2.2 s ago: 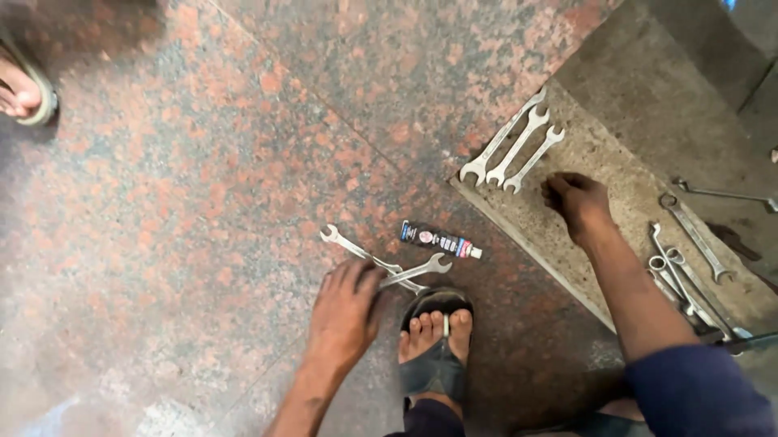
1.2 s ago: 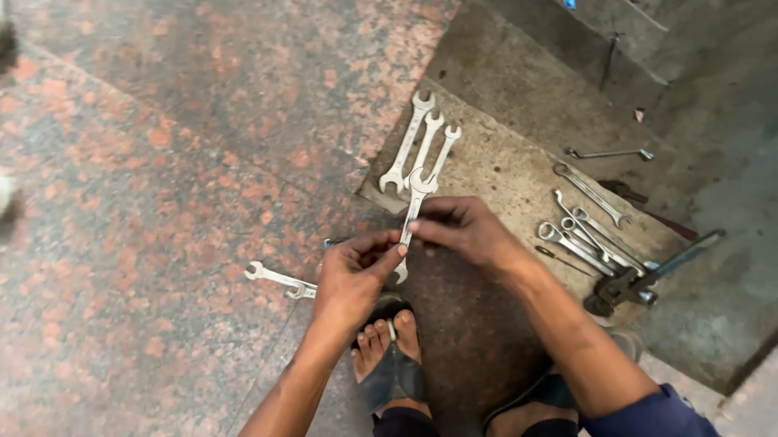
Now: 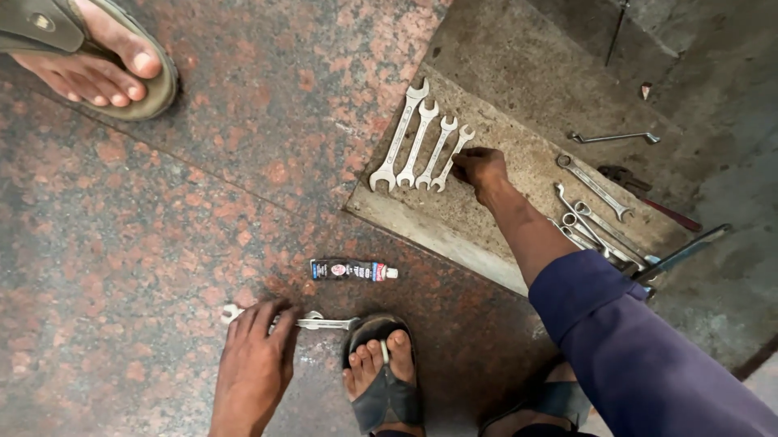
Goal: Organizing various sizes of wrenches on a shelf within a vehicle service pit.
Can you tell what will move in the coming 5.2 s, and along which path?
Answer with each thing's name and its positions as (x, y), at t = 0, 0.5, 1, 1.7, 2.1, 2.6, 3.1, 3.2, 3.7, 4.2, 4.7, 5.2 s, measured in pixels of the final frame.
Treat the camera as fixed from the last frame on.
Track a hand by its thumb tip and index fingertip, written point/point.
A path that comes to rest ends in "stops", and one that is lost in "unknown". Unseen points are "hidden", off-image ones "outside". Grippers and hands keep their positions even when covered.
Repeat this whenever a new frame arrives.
thin dull small wrench: (326, 324) (316, 325) (315, 298) (502, 160) (471, 168) (464, 170) stops
shiny open-end wrench: (270, 318) (293, 326) (321, 266) (363, 295) (356, 294) (406, 256) (496, 181) (506, 171) (477, 180) stops
left hand: (291, 335)/(295, 309) (275, 342)/(276, 317) (315, 301)/(314, 299) (365, 280)/(365, 252) (354, 295)/(354, 270) (402, 261)/(404, 236) (438, 246)/(432, 238) (420, 252)/(416, 241) (370, 291)/(368, 282) (369, 289)/(366, 278) (500, 275)/(493, 267) (581, 343)/(574, 321)
right hand: (456, 156)/(458, 155) (469, 160)/(466, 168) (421, 191)/(414, 196) (507, 156)/(503, 154) (473, 162)/(474, 162) (439, 208)/(426, 203) (503, 185)/(492, 175) (513, 168)/(507, 163) (482, 174)/(485, 169) (480, 171)/(481, 175) (538, 243)/(536, 230) outside

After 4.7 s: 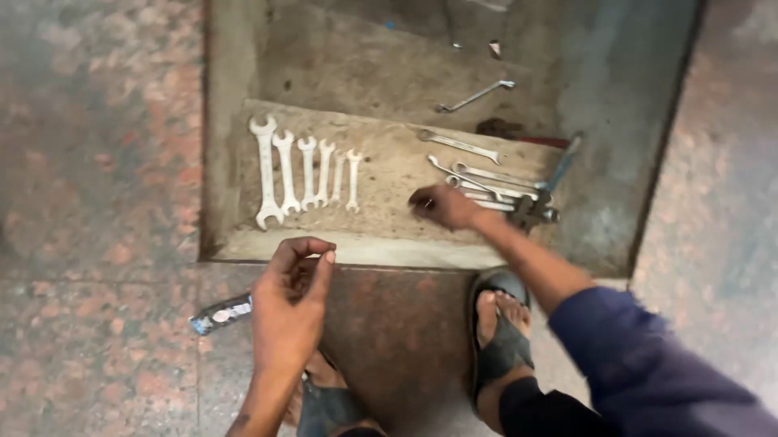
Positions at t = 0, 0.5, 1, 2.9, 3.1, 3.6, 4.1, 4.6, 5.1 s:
blue-handled pipe wrench: (547, 191) (547, 191) (551, 199) hidden (703, 255) stops
red-handled pipe wrench: (525, 136) (525, 136) (525, 136) (525, 136) (521, 136) (516, 134) (632, 126) (697, 254) (718, 252)
left hand: (327, 256)/(323, 251) (427, 284)/(420, 267) (442, 311)/(427, 283) unknown
right hand: (417, 212)/(414, 202) (683, 207)/(671, 186) (583, 203)/(570, 184) (583, 115)/(578, 109) (542, 137)/(552, 133) (535, 133)/(539, 136) (724, 152)/(698, 157) (741, 298)/(729, 293) (679, 183)/(695, 168)

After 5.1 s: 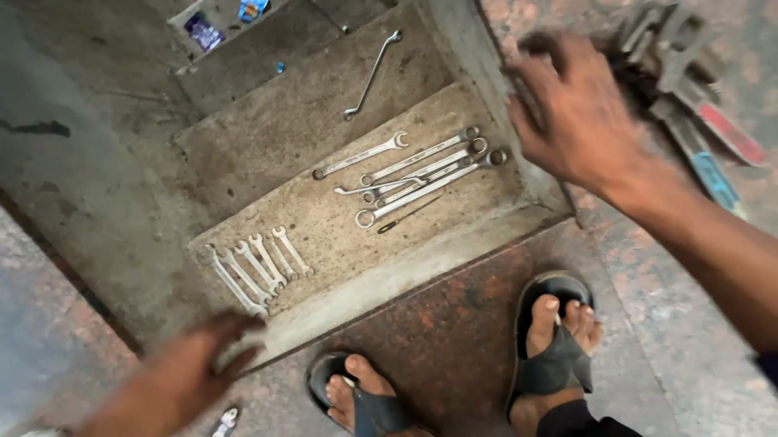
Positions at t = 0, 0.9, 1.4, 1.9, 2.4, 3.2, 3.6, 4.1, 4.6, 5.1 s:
long offset ring spanner: (372, 75) (372, 75) (384, 73) (362, 75) (300, 211) (282, 267) (272, 283) (202, 330) outside outside
short offset ring spanner: (381, 186) (381, 186) (381, 186) (381, 186) (381, 186) (350, 189) (295, 283) (245, 328) outside outside
small thin screwdriver: (408, 215) (408, 215) (408, 215) (408, 215) (408, 215) (408, 215) (408, 215) (398, 234) (277, 305) hidden
left hand: (264, 348)/(268, 321) (372, 114)/(367, 105) (382, 129)/(370, 121) (339, 92)/(347, 77) (319, 290)/(328, 259) (317, 261)/(314, 259) (279, 270)/(294, 273) (224, 320)/(237, 316) outside outside
right hand: (514, 107)/(518, 76) (485, 63)/(481, 46) (502, 68)/(490, 42) (502, 72)/(491, 61) (440, 151)/(425, 130) (386, 219)/(383, 212) (383, 228)/(384, 223) (406, 225)/(406, 223) (288, 303)/(294, 297) (303, 292)/(299, 288)

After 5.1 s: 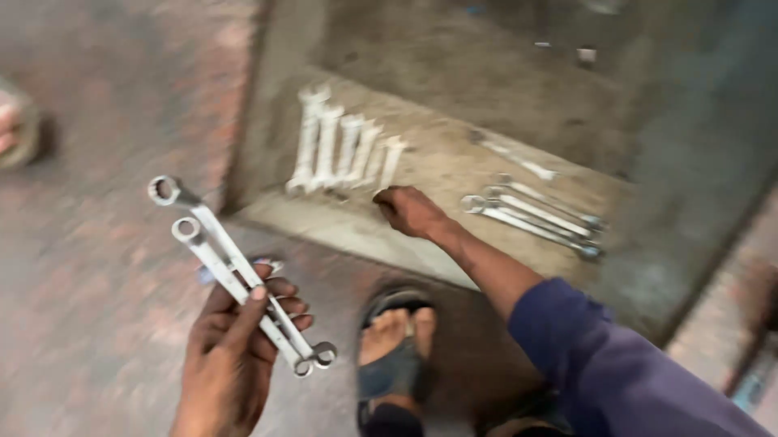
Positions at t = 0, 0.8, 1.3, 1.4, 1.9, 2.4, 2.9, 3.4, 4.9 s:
long offset ring spanner: (242, 267) (414, 214) (409, 232) (411, 226) (417, 234) (423, 239) (420, 230) (424, 222) (431, 216)
short offset ring spanner: (243, 299) (402, 239) (397, 254) (398, 249) (405, 256) (409, 259) (407, 252) (409, 247) (417, 239)
large ring spanner: (531, 227) (531, 226) (532, 244) (538, 242) (528, 263) stops
medium ring spanner: (550, 202) (550, 202) (550, 202) (550, 202) (550, 202) (550, 202) (550, 202) (544, 200) (526, 251)
left hand: (257, 292)/(269, 271) (425, 243)/(427, 225) (418, 255)/(420, 240) (420, 252)/(423, 237) (425, 260)/(428, 244) (430, 261)/(432, 246) (428, 256)/(430, 240) (434, 261)/(436, 231) (440, 255)/(441, 228)
right hand: (387, 208)/(380, 201) (530, 235)/(530, 222) (535, 250)/(527, 242) (538, 250)/(526, 232) (527, 262)/(519, 254) (525, 264)/(516, 258) (533, 253)/(528, 247) (556, 204)/(553, 195) (544, 257)/(535, 251)

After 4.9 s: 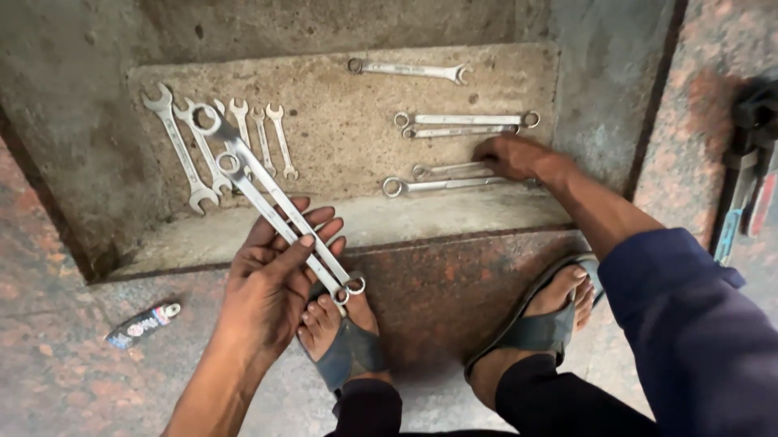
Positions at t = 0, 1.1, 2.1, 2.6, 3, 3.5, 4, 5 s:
long offset ring spanner: (281, 200) (286, 213) (287, 217) (288, 219) (287, 216) (281, 218) (284, 221) (293, 214)
short offset ring spanner: (284, 228) (289, 243) (291, 245) (291, 248) (292, 245) (286, 246) (288, 251) (297, 243)
bright flat ring spanner: (467, 119) (467, 119) (467, 119) (467, 119) (465, 117) (468, 134) (474, 153) (472, 148)
left hand: (305, 240)/(305, 206) (309, 251)/(309, 217) (310, 252)/(310, 218) (311, 254)/(312, 221) (310, 254)/(311, 220) (305, 255)/(307, 221) (307, 258)/(308, 224) (315, 252)/(317, 218)
right hand: (483, 165)/(475, 162) (482, 136)/(472, 129) (478, 169)/(478, 159) (485, 163)/(481, 163) (478, 121)/(470, 115) (494, 135)/(487, 131) (495, 152)/(483, 148) (477, 152)/(475, 154)

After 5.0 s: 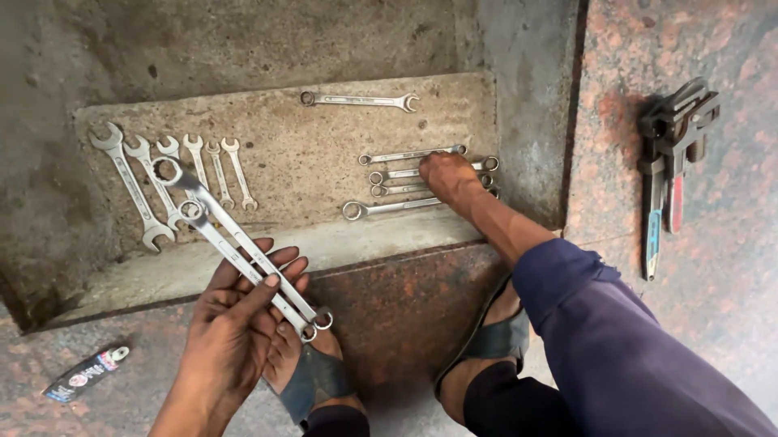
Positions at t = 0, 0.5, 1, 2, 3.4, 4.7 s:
long offset ring spanner: (244, 243) (236, 252) (237, 253) (240, 241) (419, 129) (435, 136)
short offset ring spanner: (249, 271) (246, 277) (247, 282) (251, 278) (243, 285) (278, 240)
small ring spanner: (412, 154) (406, 156) (435, 153) stops
left hand: (268, 279)/(270, 245) (265, 283)/(267, 251) (266, 290)/(267, 257) (269, 284)/(270, 251) (264, 295)/(264, 258) (286, 243)/(287, 220)
right hand: (432, 174)/(430, 176) (419, 160)/(411, 153) (439, 159)/(430, 155) (385, 118)/(378, 109) (433, 131)/(424, 124) (312, 233)/(301, 229)

